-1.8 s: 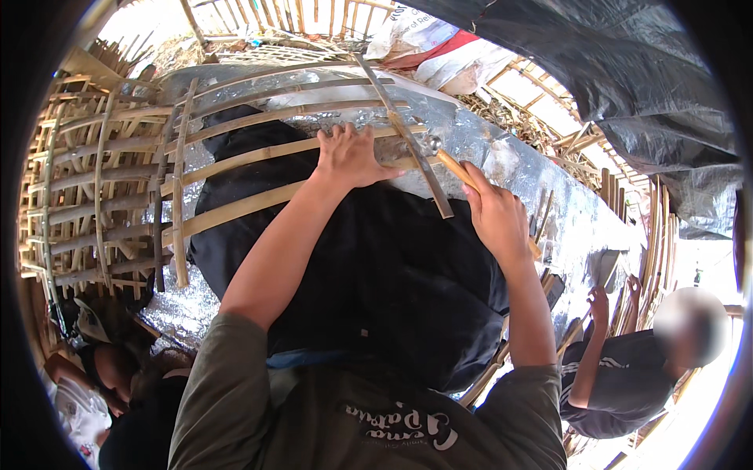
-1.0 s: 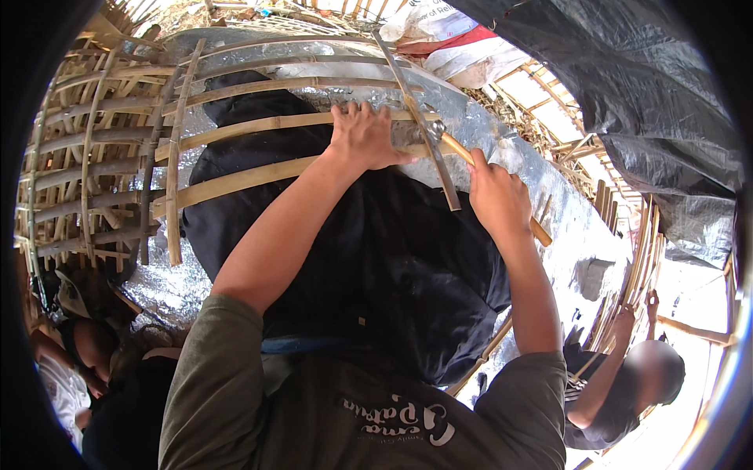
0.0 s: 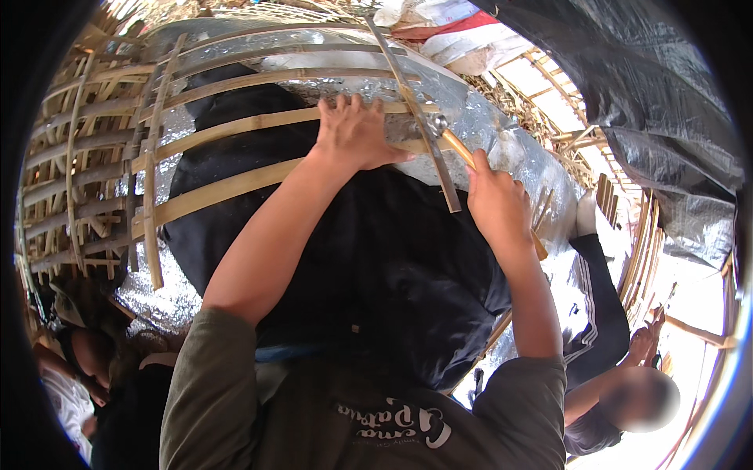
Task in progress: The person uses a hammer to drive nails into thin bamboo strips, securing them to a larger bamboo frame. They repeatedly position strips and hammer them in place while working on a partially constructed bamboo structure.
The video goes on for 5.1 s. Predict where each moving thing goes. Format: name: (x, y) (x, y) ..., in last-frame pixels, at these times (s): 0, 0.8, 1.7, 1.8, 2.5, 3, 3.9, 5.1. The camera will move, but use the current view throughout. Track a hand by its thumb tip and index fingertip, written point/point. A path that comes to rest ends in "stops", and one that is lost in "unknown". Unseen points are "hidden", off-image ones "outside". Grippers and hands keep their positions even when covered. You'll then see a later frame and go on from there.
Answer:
wooden-handled hammer: (485, 176) (489, 176) (474, 184) (474, 186) (483, 176) (504, 175) (503, 188) (475, 204)
right hand: (469, 171)/(479, 163) (472, 173)/(482, 165) (464, 188)/(475, 181) (464, 189)/(476, 183) (476, 177)/(485, 173) (496, 171)/(500, 171) (499, 173)/(497, 178) (470, 175)/(474, 178)

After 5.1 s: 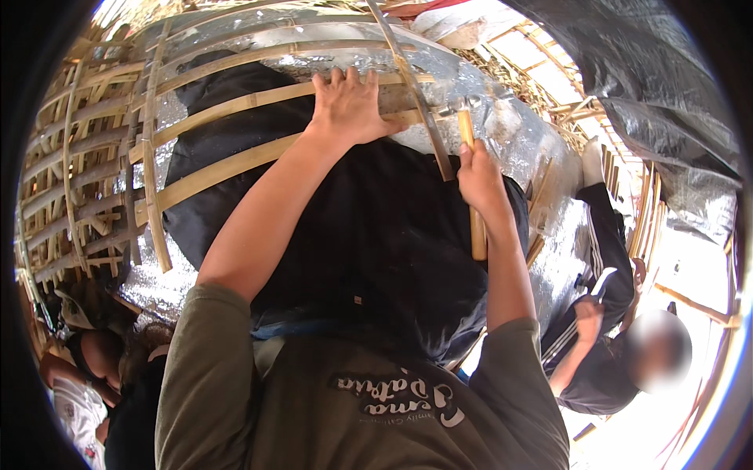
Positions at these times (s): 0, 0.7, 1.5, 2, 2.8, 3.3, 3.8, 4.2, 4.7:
wooden-handled hammer: (472, 170) (484, 167) (503, 181) (502, 180) (496, 177) (500, 180) (494, 146) (477, 136) (470, 146)
bamboo slat lattice panel: (268, 55) (270, 53) (282, 54) (276, 56) (297, 56) (288, 56) (276, 60) stops
left hand: (399, 126)/(368, 74) (401, 124)/(369, 70) (402, 120)/(362, 67) (403, 119)/(362, 69) (401, 142)/(369, 83) (392, 146)/(367, 89) (399, 144)/(372, 89) stops
right hand: (465, 142)/(470, 145) (471, 142)/(471, 151) (517, 158)/(515, 159) (514, 157)/(513, 160) (511, 154)/(509, 158) (515, 154)/(510, 156) (484, 140)/(490, 134) (459, 132)/(470, 126) (453, 143)/(464, 139)

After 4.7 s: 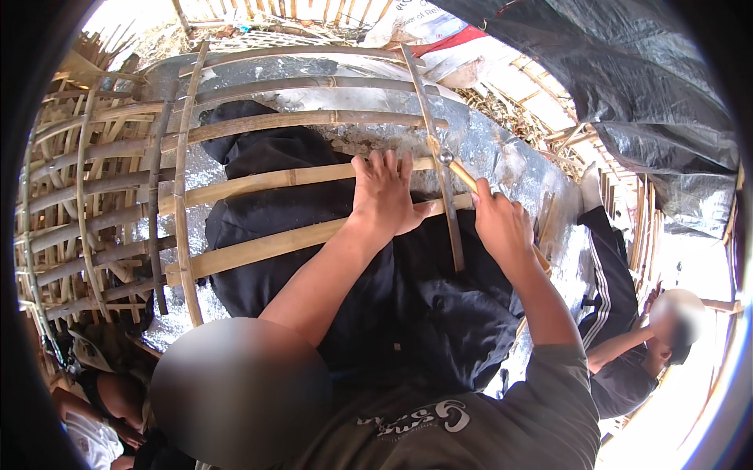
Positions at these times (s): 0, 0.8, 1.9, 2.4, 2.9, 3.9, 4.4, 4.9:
wooden-handled hammer: (491, 201) (490, 199) (500, 202) (489, 196) (493, 201) (484, 213) (470, 212) (534, 257)
bamboo slat lattice panel: (306, 120) (302, 121) (304, 120) (305, 119) (307, 120) (311, 120) (316, 118) (326, 115)
right hand: (475, 199)/(484, 194) (481, 200)/(490, 197) (492, 202)/(499, 197) (484, 198)/(489, 196) (481, 199)/(485, 198) (480, 201)/(482, 202) (466, 198)/(468, 200) (530, 256)/(533, 251)

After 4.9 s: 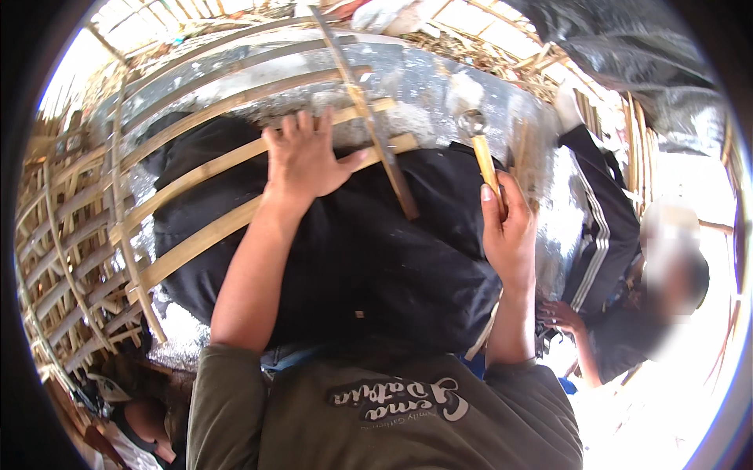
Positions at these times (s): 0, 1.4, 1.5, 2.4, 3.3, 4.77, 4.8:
wooden-handled hammer: (493, 188) (503, 207) stops
right hand: (487, 187)/(491, 181) (499, 205)/(503, 200) stops

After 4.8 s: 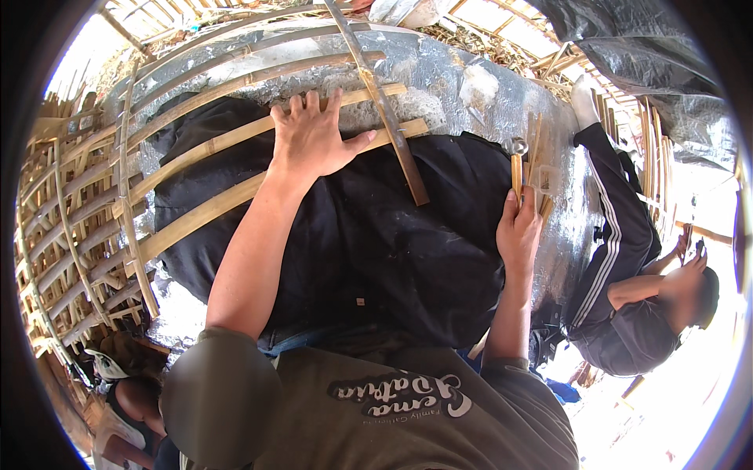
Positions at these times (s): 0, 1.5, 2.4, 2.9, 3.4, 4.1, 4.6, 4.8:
bamboo slat lattice panel: (239, 86) (240, 82) (248, 86) (245, 55) (264, 108) (258, 113) (272, 118) (261, 120)
left hand: (369, 136)/(334, 88) (371, 132)/(335, 87) (354, 188)/(334, 112) (337, 137)/(312, 64) (363, 218)/(351, 146) (364, 208)/(357, 150) (398, 157)/(383, 110) (366, 79)/(335, 73)

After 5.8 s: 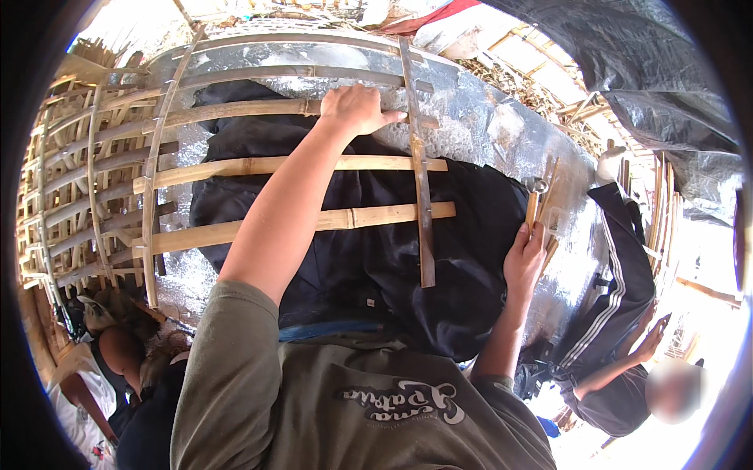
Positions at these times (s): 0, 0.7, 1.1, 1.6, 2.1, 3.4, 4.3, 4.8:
wooden-handled hammer: (528, 228) (471, 150) (462, 136) (469, 139) (466, 150) (466, 176) (457, 179) (497, 176)
left hand: (405, 119)/(366, 111) (408, 118)/(380, 116) (411, 119)/(384, 119) (407, 119)/(384, 113) (410, 120)/(384, 116) (407, 121)/(379, 116) (408, 122)/(374, 121) (407, 119)/(367, 122)
right hand: (526, 226)/(530, 223) (462, 152)/(469, 141) (457, 142)/(463, 134) (463, 144)/(471, 137) (463, 148)/(469, 149) (462, 155)/(462, 164) (448, 150)/(452, 155) (510, 146)/(497, 145)

